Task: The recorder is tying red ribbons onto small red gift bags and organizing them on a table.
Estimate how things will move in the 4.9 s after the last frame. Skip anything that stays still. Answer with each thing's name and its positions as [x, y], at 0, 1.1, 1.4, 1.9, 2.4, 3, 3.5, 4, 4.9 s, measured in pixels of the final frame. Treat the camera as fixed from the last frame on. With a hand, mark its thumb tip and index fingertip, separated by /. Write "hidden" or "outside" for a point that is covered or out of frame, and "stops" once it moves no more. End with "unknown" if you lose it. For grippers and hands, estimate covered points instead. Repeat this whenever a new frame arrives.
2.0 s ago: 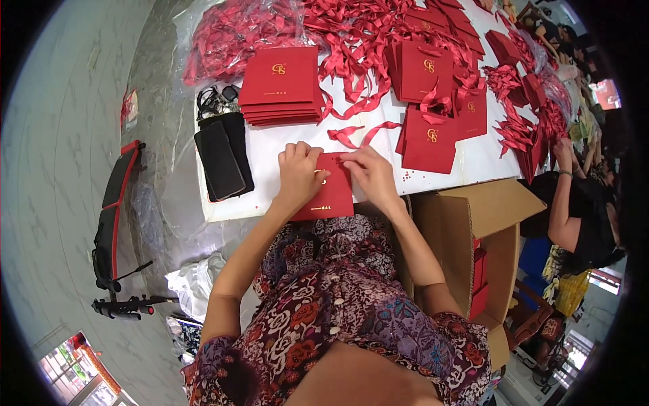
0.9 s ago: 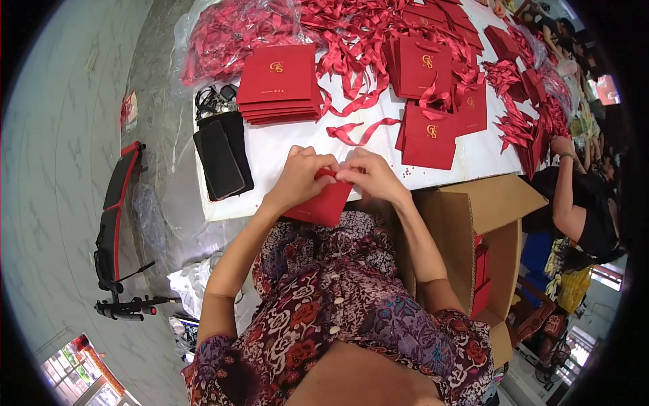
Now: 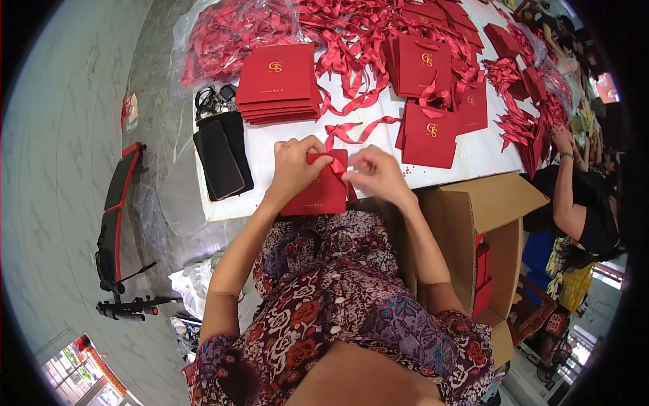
red gift bag with gold logo: [317, 187] [327, 152] [327, 152] [336, 175] [341, 182] [342, 184] [337, 192] stops
red satin ribbon: [337, 165] [326, 169] [328, 175] [340, 160] [332, 158] [342, 150] [333, 193] [340, 197] [347, 197]
left hand: [330, 159]/[321, 154] [323, 160]/[333, 162] [332, 164]/[341, 164] [323, 181]/[308, 153] [326, 167]/[322, 149] [325, 160]/[323, 155] [331, 168]/[330, 161] [330, 168]/[333, 164] [328, 162]/[326, 157]
right hand: [349, 170]/[356, 165] [332, 189]/[331, 179] [330, 183]/[330, 176] [345, 166]/[346, 159] [335, 162]/[341, 161] [331, 164]/[338, 163] [341, 157]/[342, 157] [333, 161]/[331, 164] [326, 151]/[329, 157]

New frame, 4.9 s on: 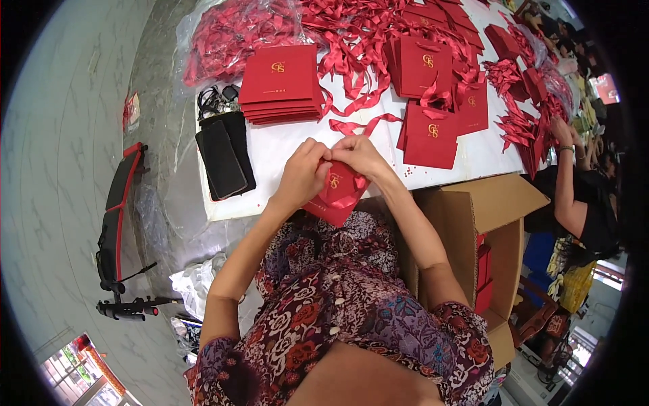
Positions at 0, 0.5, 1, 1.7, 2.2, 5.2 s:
red gift bag with gold logo: [334, 192] [328, 193] [330, 192] [327, 159] [324, 186] [342, 169]
red satin ribbon: [349, 198] [340, 182] [343, 177] [351, 158] [356, 145] [347, 140]
left hand: [330, 163]/[327, 158] [323, 153]/[316, 147] [336, 142]/[332, 140] [328, 178]/[320, 160] [314, 206]/[315, 180] unknown
right hand: [328, 152]/[331, 158] [364, 135]/[373, 141] [344, 136]/[345, 138] [373, 114]/[365, 116] [380, 116]/[380, 119] [334, 198]/[332, 186]

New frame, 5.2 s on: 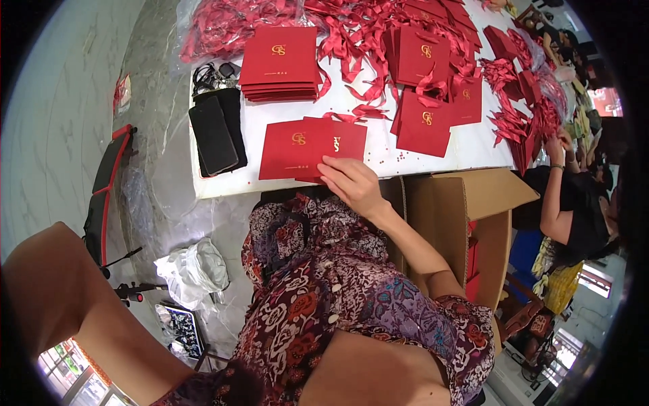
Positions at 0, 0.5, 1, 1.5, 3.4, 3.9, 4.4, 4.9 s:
red gift bag with gold logo: [335, 150] [336, 148] [333, 154] [333, 154] [352, 148] [334, 165] [333, 169] [331, 172]
red satin ribbon: hidden hidden hidden hidden [390, 119] [389, 132] [360, 119] [354, 124]
right hand: [326, 179]/[324, 166] [315, 170]/[312, 160] [329, 97]/[328, 89] [357, 94]/[359, 91] [379, 130]/[378, 127] [352, 141]/[350, 138] [347, 144]/[351, 142] [343, 144]/[348, 142]

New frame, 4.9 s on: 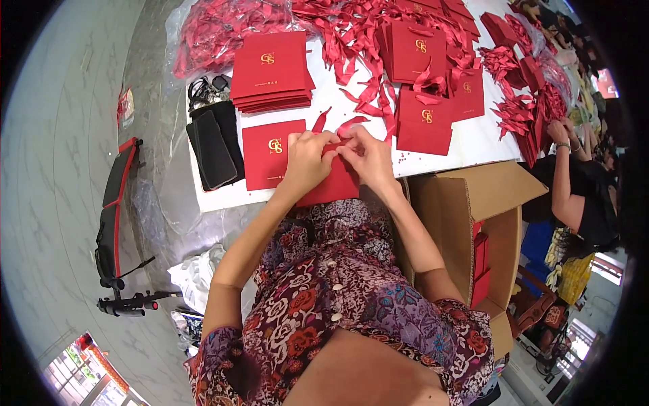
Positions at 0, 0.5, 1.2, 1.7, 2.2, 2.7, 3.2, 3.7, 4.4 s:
red gift bag with gold logo: [331, 177] [330, 177] [324, 168] [328, 170] [328, 170] [321, 165] [324, 177] [333, 175] [336, 175]
red satin ribbon: [352, 126] [360, 166] [347, 133] [349, 121] [340, 135] [330, 138] [319, 144] [327, 145] [346, 178]
left hand: [335, 150]/[336, 141] [343, 160]/[342, 152] [331, 140]/[325, 132] [345, 127]/[343, 118] [334, 135]/[341, 130] [305, 149]/[299, 125] [312, 145]/[311, 136] [324, 147]/[315, 142] [332, 151]/[331, 147]
right hand: [341, 147]/[346, 145] [345, 150]/[349, 157] [360, 133]/[351, 145] [341, 138]/[349, 138] [346, 133]/[337, 136] [329, 143]/[330, 134] [323, 147]/[327, 145] [332, 150]/[333, 139] [330, 137]/[328, 141]

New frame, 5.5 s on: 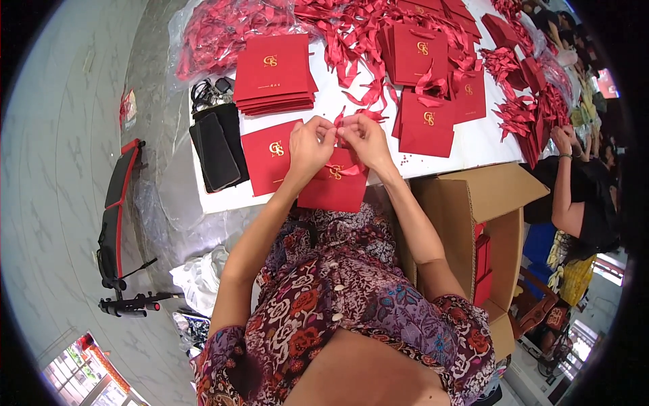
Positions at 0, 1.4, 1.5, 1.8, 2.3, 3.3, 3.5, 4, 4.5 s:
red gift bag with gold logo: [334, 181] [351, 175] [353, 178] [348, 183] [355, 136] [420, 126] stops
red gift bag with gold logo: [271, 156] [271, 156] [271, 156] [271, 156] [271, 156] [277, 154] [277, 157] [323, 162] [322, 165]
red satin ribbon: [339, 119] [364, 127] [363, 132] [364, 126] hidden hidden hidden hidden hidden
red satin ribbon: [348, 170] [360, 150] [364, 156] [360, 158] [350, 104] [426, 101] stops
red satin ribbon: [371, 114] [371, 114] [371, 114] [371, 114] [371, 114] [371, 114] [371, 114] [361, 124] [348, 125]
left hand: [332, 131]/[327, 129] [344, 158]/[342, 139] [347, 163]/[346, 142] [347, 173]/[347, 152] [348, 124]/[344, 114] [298, 164]/[298, 150] [297, 170]/[291, 149] [337, 170]/[336, 147] [333, 142]/[336, 137]
right hand: [341, 129]/[344, 129] [374, 120]/[360, 133] [373, 120]/[357, 133] [360, 122]/[352, 126] [405, 128]/[410, 120] [420, 142]/[433, 134] [391, 142]/[399, 130] [369, 125]/[369, 119] [349, 132]/[346, 131]

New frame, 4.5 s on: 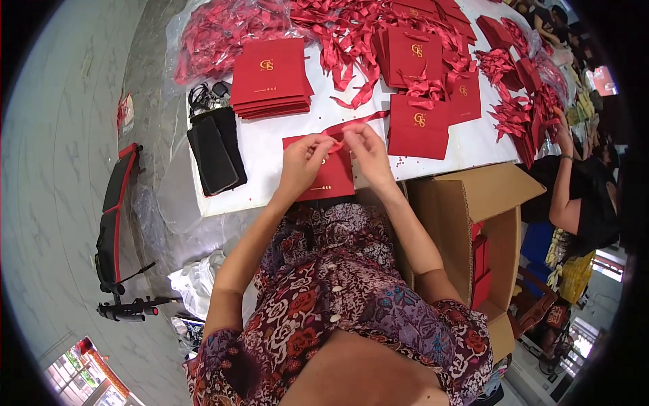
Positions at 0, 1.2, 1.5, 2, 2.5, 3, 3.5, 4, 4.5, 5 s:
red gift bag with gold logo: [319, 167] [328, 177] [328, 180] [321, 183] [324, 180] [318, 169] [313, 167] [313, 167] [333, 179] [333, 182]
red satin ribbon: [345, 128] [340, 148] [334, 149] [363, 188] [348, 167] [340, 151] [336, 157] [335, 140] [354, 143] [357, 147]
left hand: [330, 145]/[333, 140] [329, 155]/[325, 142] [329, 155]/[330, 145] [331, 165]/[338, 157] [336, 162]/[331, 155] [326, 141]/[319, 135] [322, 173]/[323, 173] [307, 156]/[302, 144] [317, 161]/[311, 145] [313, 156]/[313, 150]
right hand: [346, 135]/[343, 134] [339, 150]/[343, 148] [337, 151]/[344, 147] [343, 155]/[346, 161] [348, 124]/[350, 128] [343, 160]/[354, 166] [357, 138]/[367, 137] [322, 162]/[323, 157] [326, 158]/[332, 156] [323, 161]/[330, 162]

